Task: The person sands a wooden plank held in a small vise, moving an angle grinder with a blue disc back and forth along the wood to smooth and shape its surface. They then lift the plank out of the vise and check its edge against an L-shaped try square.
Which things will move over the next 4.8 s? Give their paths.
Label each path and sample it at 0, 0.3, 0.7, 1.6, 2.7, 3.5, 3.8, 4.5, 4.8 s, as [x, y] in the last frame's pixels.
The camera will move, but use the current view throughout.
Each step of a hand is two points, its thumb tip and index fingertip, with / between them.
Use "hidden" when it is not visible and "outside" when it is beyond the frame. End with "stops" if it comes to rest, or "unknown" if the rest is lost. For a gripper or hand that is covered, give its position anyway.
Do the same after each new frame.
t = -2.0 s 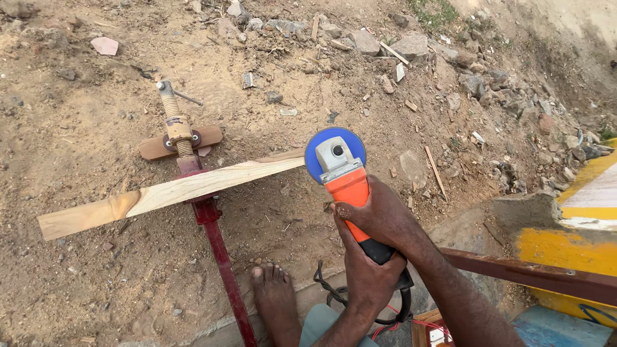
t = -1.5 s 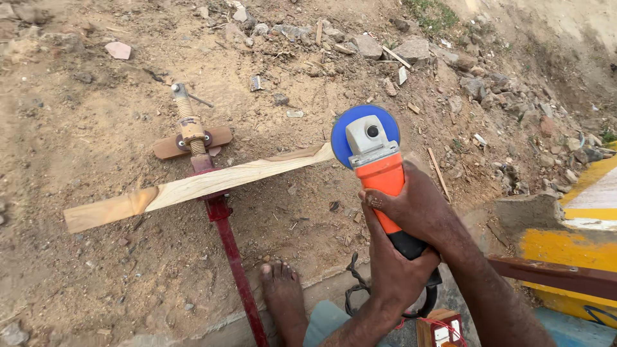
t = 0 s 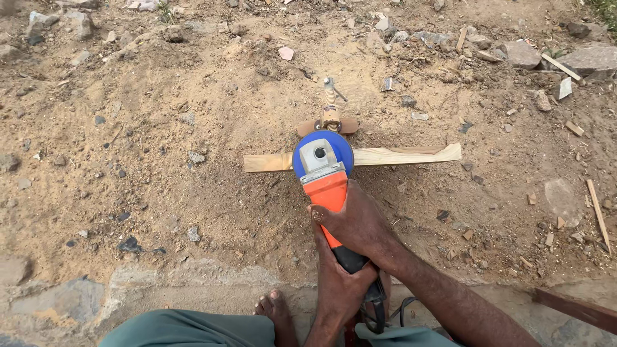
orange angle grinder with blue disc: [327, 190] [340, 192] [364, 198] [319, 197] [391, 199] [383, 199] [418, 196] [394, 196] [426, 192]
left hand: [376, 261]/[314, 213] [390, 265]/[326, 216] [409, 273]/[344, 222] [371, 268]/[310, 226] [432, 274]/[370, 217] [431, 256]/[368, 213] [460, 267]/[399, 216] [437, 263]/[373, 214] [470, 262]/[406, 213]
right hand: [311, 212]/[328, 194] [324, 213]/[337, 194] [351, 217]/[358, 205] [306, 221]/[330, 201] [376, 218]/[383, 202] [370, 216]/[374, 203] [404, 213]/[411, 202] [381, 212]/[386, 202] [414, 209]/[419, 202]

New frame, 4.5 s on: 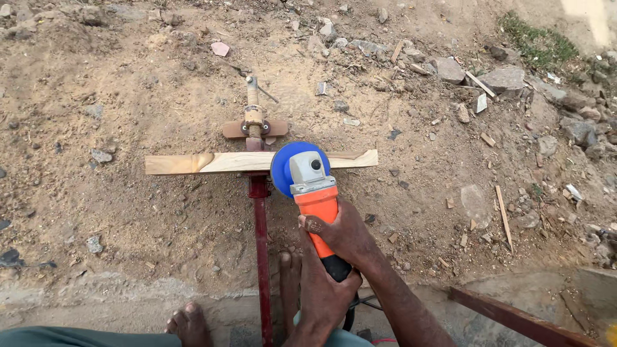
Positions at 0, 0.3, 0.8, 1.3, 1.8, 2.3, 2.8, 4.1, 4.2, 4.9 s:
orange angle grinder with blue disc: [317, 202] [350, 199] [313, 195] [319, 206] [354, 198] [278, 206] [346, 203] [316, 212] [334, 212] [375, 203]
left hand: [356, 271]/[297, 221] [387, 268]/[331, 220] [353, 267]/[294, 219] [358, 278]/[299, 228] [390, 271]/[332, 218] [325, 276]/[259, 233] [387, 275]/[330, 222] [360, 281]/[297, 234] [378, 286]/[314, 236] [417, 279]/[354, 225]
right hand: [302, 220]/[311, 209] [337, 216]/[345, 208] [300, 216]/[308, 203] [303, 224]/[314, 206] [336, 216]/[352, 205] [265, 227]/[280, 201] [330, 221]/[346, 208] [301, 231]/[316, 210] [319, 229]/[334, 212] [360, 223]/[375, 209]

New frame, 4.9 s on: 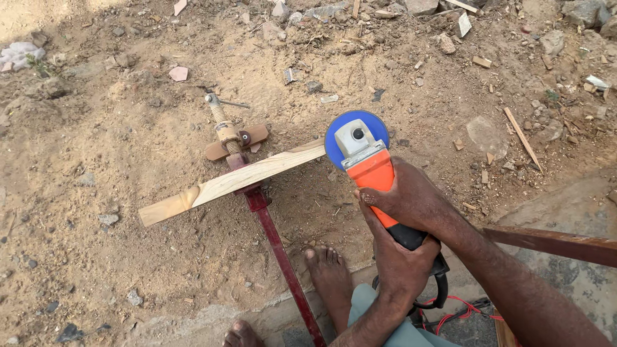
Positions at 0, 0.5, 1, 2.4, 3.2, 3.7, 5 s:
orange angle grinder with blue disc: [371, 171] [294, 202] [368, 173] [372, 168] [309, 198] [374, 176] [378, 174]
left hand: [434, 234]/[358, 199] [362, 251]/[284, 230] [432, 232]/[356, 199] [435, 227]/[360, 194] [377, 248]/[298, 223] [439, 233]/[359, 199] [445, 231]/[367, 200]
right hand: [361, 196]/[375, 175] [285, 227]/[293, 200] [359, 196]/[368, 179] [363, 190]/[377, 171] [300, 223]/[305, 198] [365, 199]/[376, 175] [367, 197]/[378, 178]

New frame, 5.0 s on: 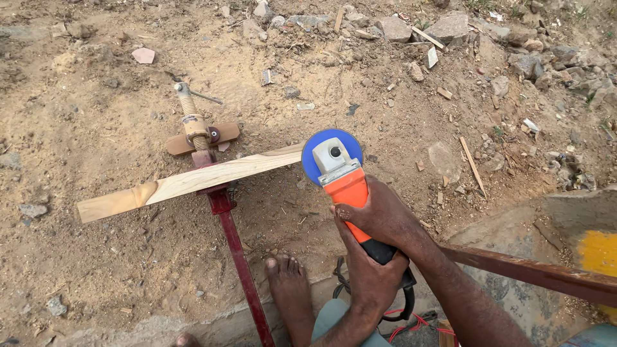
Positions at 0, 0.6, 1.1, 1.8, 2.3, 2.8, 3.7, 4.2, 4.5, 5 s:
orange angle grinder with blue disc: [347, 189] [370, 172] [292, 193] [375, 168] [311, 186] [371, 169] [300, 195] [370, 178] [402, 170] [330, 187]
left hand: [405, 249]/[334, 213] [432, 240]/[359, 196] [358, 249]/[279, 219] [436, 240]/[359, 191] [376, 241]/[298, 210] [431, 234]/[357, 191] [367, 249]/[288, 224] [434, 246]/[363, 205] [466, 246]/[388, 194] [396, 246]/[319, 206]
right hand: [336, 211]/[347, 192] [357, 198]/[372, 181] [281, 217]/[290, 194] [363, 193]/[376, 171] [298, 211]/[309, 195] [364, 192]/[376, 173] [287, 220]/[294, 196] [360, 203]/[377, 185] [385, 196]/[409, 173] [322, 211]/[340, 181]

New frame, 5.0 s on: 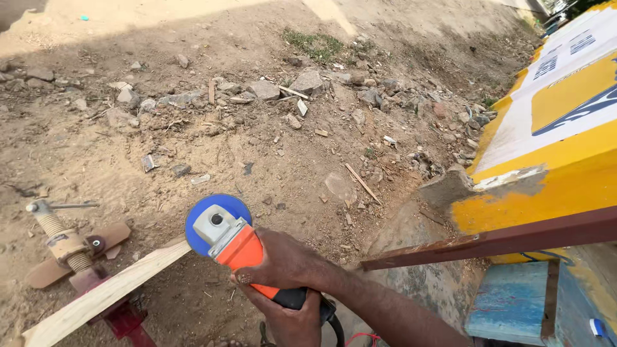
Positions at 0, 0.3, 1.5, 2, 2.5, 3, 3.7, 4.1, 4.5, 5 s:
orange angle grinder with blue disc: [242, 250] [280, 227] [287, 211] [279, 226] [274, 223] [273, 228] [240, 245] [266, 236] [275, 228] [348, 239]
left hand: [320, 278]/[238, 273] [347, 268]/[280, 254] [353, 261]/[279, 242] [343, 261]/[270, 252] [342, 264]/[263, 251] [341, 265]/[270, 256] [316, 279]/[238, 274] [336, 270]/[264, 262] [352, 263]/[280, 252] [364, 346]/[333, 279]
right hand: [241, 277]/[250, 239] [275, 254]/[283, 231] [280, 240]/[289, 213] [274, 253]/[280, 225] [267, 249]/[271, 224] [269, 254]/[276, 235] [235, 275]/[239, 246] [262, 261]/[266, 229] [273, 259]/[295, 226] [345, 238]/[338, 226]

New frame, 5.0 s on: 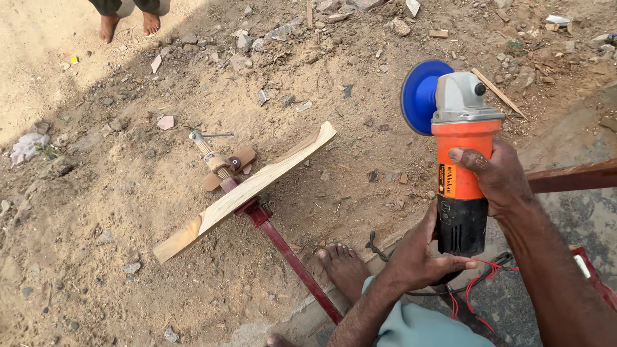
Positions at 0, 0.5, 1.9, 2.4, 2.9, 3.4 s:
metal vise screw handle: [215, 135] [215, 135] [215, 135] [215, 135] [215, 135] [199, 121]
left hand: [471, 267]/[440, 198] [439, 265]/[431, 220] [261, 183]/[244, 166] [262, 179]/[242, 160] [262, 182]/[247, 164] [268, 184]/[255, 163]
right hand: [457, 153]/[451, 140] [473, 169]/[441, 150] unknown

